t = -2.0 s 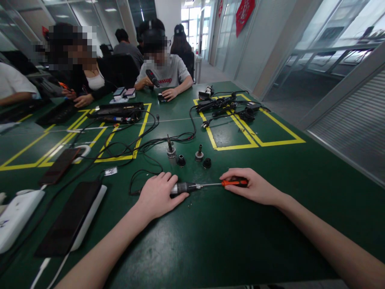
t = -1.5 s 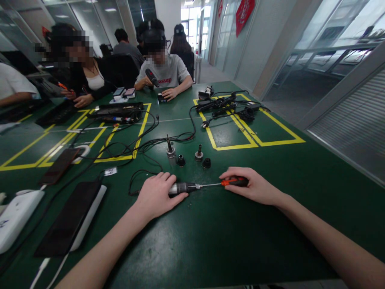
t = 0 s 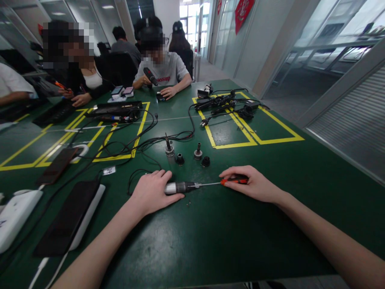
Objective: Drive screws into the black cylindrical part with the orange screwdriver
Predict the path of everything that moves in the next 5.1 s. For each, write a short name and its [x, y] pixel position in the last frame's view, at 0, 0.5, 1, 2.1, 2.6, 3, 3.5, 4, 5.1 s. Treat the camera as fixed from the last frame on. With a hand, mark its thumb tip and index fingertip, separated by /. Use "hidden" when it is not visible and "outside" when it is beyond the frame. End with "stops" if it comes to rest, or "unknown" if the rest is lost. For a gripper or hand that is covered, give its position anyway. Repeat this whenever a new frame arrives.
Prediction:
orange and black screwdriver: [225, 181] [225, 182] [224, 181] [223, 177] [222, 176] [223, 177] [223, 176] [223, 177] [225, 172]
black and silver cylindrical tool body: [170, 189] [169, 188] [168, 188] [167, 183] stops
left hand: [180, 194]/[168, 185] [176, 195]/[163, 187] [174, 194]/[161, 188] [173, 189]/[161, 186] [171, 190]/[162, 186] [171, 192]/[161, 183] [170, 189]/[158, 182] [173, 189]/[161, 183] [174, 189]/[161, 178]
right hand: [223, 184]/[217, 181] [223, 183]/[218, 182] [223, 182]/[218, 182] [222, 180]/[217, 179] [224, 178]/[217, 177] [224, 179]/[217, 177] [223, 179]/[218, 174] [224, 178]/[218, 177] [224, 173]/[221, 168]

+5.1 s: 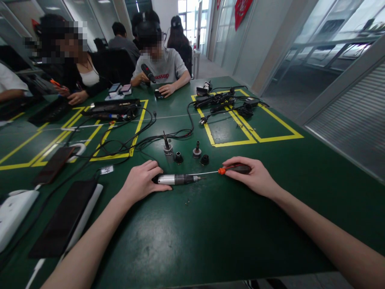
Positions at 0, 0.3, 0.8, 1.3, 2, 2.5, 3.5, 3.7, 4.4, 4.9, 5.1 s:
orange and black screwdriver: [224, 170] [223, 172] [223, 171] [223, 172] [222, 171] [222, 172] [223, 177] stops
black and silver cylindrical tool body: [167, 179] [167, 179] [167, 180] [167, 181] [168, 184] [167, 185] [168, 188] stops
left hand: [172, 188]/[160, 177] [173, 187]/[161, 177] [173, 187]/[161, 179] [172, 186]/[161, 180] [176, 187]/[165, 184] [187, 187]/[183, 173] [185, 187]/[183, 180] stops
right hand: [224, 172]/[220, 166] [225, 167]/[221, 171] [225, 167]/[220, 169] [225, 169]/[221, 174] [224, 171]/[219, 172] [224, 172]/[219, 173] [224, 178]/[217, 177] [224, 179]/[217, 179] [223, 179]/[216, 179] stops

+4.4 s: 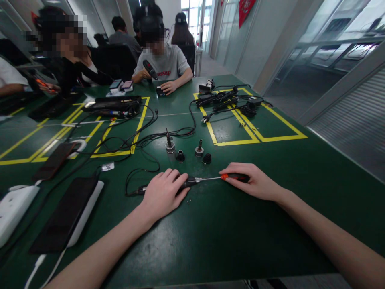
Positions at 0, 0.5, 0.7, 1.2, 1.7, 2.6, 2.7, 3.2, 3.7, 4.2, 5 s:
right hand: [225, 178]/[218, 178] [224, 179]/[218, 178] [224, 181]/[217, 177] [223, 180]/[218, 179] [220, 181]/[215, 182] [220, 181]/[215, 182] [219, 182]/[215, 180] [223, 183]/[215, 182] [221, 185]/[217, 182] [222, 181]/[215, 179] [221, 185]/[218, 185]

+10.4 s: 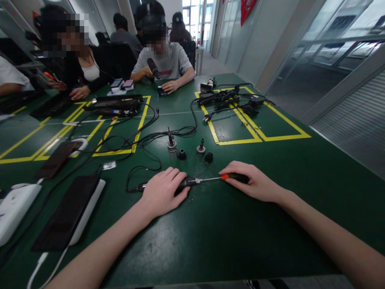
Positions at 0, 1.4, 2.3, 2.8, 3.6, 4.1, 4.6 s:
right hand: [227, 179]/[219, 177] [226, 179]/[218, 179] [225, 182]/[218, 181] [217, 178]/[214, 181] [216, 177]/[215, 181] [228, 181]/[216, 170] [225, 179]/[224, 178]

